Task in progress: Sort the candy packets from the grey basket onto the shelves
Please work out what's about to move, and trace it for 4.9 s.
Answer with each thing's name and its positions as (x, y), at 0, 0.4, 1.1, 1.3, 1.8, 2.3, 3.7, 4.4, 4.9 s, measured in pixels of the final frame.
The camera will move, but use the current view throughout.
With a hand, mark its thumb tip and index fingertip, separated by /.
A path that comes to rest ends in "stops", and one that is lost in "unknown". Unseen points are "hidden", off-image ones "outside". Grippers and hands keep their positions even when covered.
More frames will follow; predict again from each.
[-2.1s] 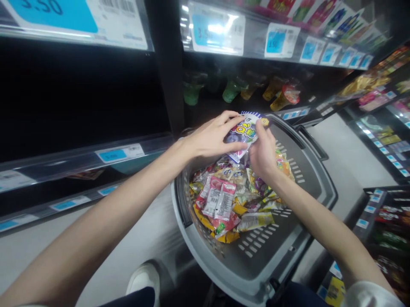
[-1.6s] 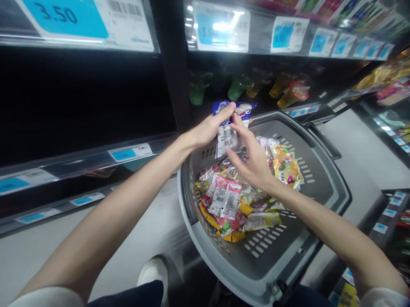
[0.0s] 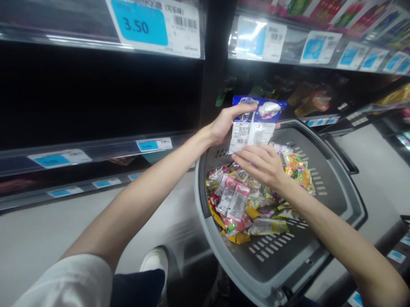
blue and white QQ candy packet: (255, 123) (251, 128) (251, 139) (250, 138) (250, 139) (251, 139) (250, 123) (274, 114) (270, 124)
right hand: (243, 163)/(230, 162) (242, 148)/(247, 154) (244, 148)/(247, 156) (245, 148)/(248, 157) (245, 152)/(249, 158) (246, 149)/(249, 155) (245, 153)/(247, 143) (278, 132)/(279, 136) (264, 154)/(256, 153)

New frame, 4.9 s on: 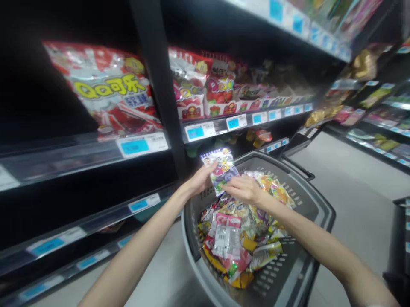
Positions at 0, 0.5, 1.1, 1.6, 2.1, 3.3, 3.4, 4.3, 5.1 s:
blue and white QQ candy packet: (221, 169) (214, 171) (221, 174) (260, 136) (288, 80) (265, 92) (263, 93) (265, 97) hidden
left hand: (219, 166)/(223, 165) (212, 162)/(219, 162) (227, 190)/(226, 165) (229, 192)/(231, 178) (229, 203)/(232, 195) stops
right hand: (224, 190)/(219, 191) (221, 183)/(224, 180) (219, 192)/(224, 163) (261, 137)/(262, 134) (279, 86)/(286, 82) unknown

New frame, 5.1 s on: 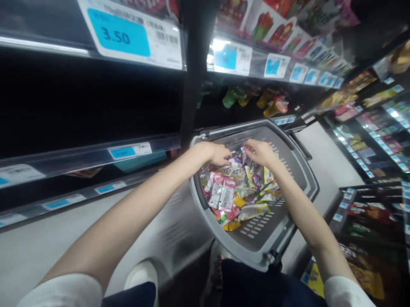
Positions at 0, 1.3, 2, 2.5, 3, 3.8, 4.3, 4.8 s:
pink peach QQ candy packet: (222, 194) (222, 194) (222, 194) (222, 181) (222, 178) (230, 173) (242, 156) (240, 144)
right hand: (245, 149)/(243, 147) (225, 180)/(221, 178) (227, 177)/(223, 177) (226, 173)/(223, 170) (228, 176)/(226, 170) (231, 166)/(230, 161) (240, 145)/(245, 140) (255, 129)/(255, 130)

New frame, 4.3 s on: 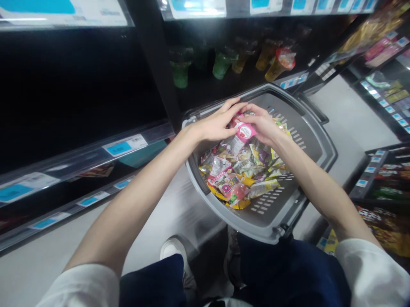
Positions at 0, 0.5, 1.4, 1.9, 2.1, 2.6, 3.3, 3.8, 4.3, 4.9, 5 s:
pink peach QQ candy packet: (241, 132) (237, 118) (236, 123) (235, 125) (234, 125) (235, 125) (237, 105) (223, 85) (218, 79) (200, 91) (191, 97)
left hand: (237, 133)/(249, 105) (235, 131)/(248, 110) (242, 113)/(243, 112) (241, 116)/(244, 117) (242, 117)/(243, 117) (241, 117)/(242, 117) (219, 80)/(221, 78) (197, 52)/(209, 57) (190, 55)/(209, 59) (188, 48)/(207, 53) (176, 40)/(206, 50)
right hand: (238, 119)/(243, 113) (252, 96)/(254, 99) (245, 104)/(241, 109) (251, 96)/(244, 101) (247, 99)/(243, 101) (248, 100)/(246, 104) (244, 116)/(230, 111) (238, 117)/(232, 121) (245, 104)/(239, 113) (244, 126)/(233, 131) (244, 127)/(233, 134)

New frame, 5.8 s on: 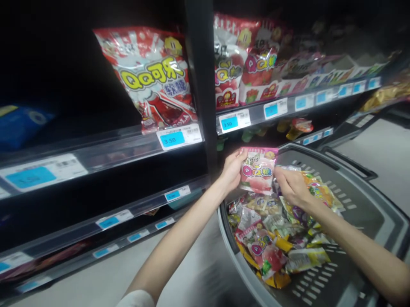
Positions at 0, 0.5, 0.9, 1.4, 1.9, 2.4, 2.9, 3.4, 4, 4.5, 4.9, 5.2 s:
pink peach QQ candy packet: (258, 170) (258, 164) (271, 171) (281, 160) (343, 40) (312, 49) (290, 54) (284, 51) hidden hidden hidden hidden
left hand: (254, 148)/(251, 152) (259, 151)/(261, 152) (273, 163)/(277, 167) (263, 158)/(277, 152) (278, 182)/(280, 185) (276, 182)/(276, 185) (276, 181)/(276, 184) (271, 181)/(273, 183) (263, 184)/(267, 187) (260, 185)/(264, 187) unknown
right hand: (276, 172)/(275, 184) (255, 183)/(267, 155) (258, 181)/(270, 156) (281, 160)/(285, 152) (340, 53)/(356, 48) (302, 62)/(323, 38) (281, 70)/(281, 60) (285, 62)/(285, 49) (292, 175)/(283, 175) (264, 212)/(257, 206) (262, 195)/(259, 196) (262, 184)/(259, 181)

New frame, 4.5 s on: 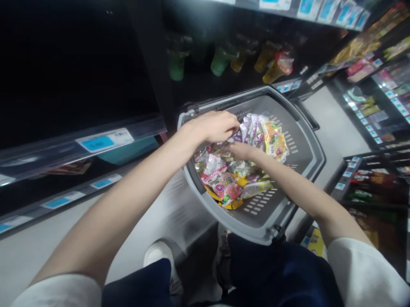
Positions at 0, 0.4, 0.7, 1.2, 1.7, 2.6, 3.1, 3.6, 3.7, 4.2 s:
yellow and cream banana candy packet: hidden hidden (232, 140) (246, 126) (245, 108) (249, 113) (247, 115) (247, 113) (248, 112) (262, 106)
right hand: (228, 160)/(222, 155) (228, 144)/(225, 146) (231, 131)/(228, 128) (250, 109)/(249, 107) (258, 99)/(258, 104) (261, 95)/(260, 105) (259, 96)/(258, 106) (261, 94)/(261, 104) (261, 95)/(261, 102) (260, 103)/(266, 100)

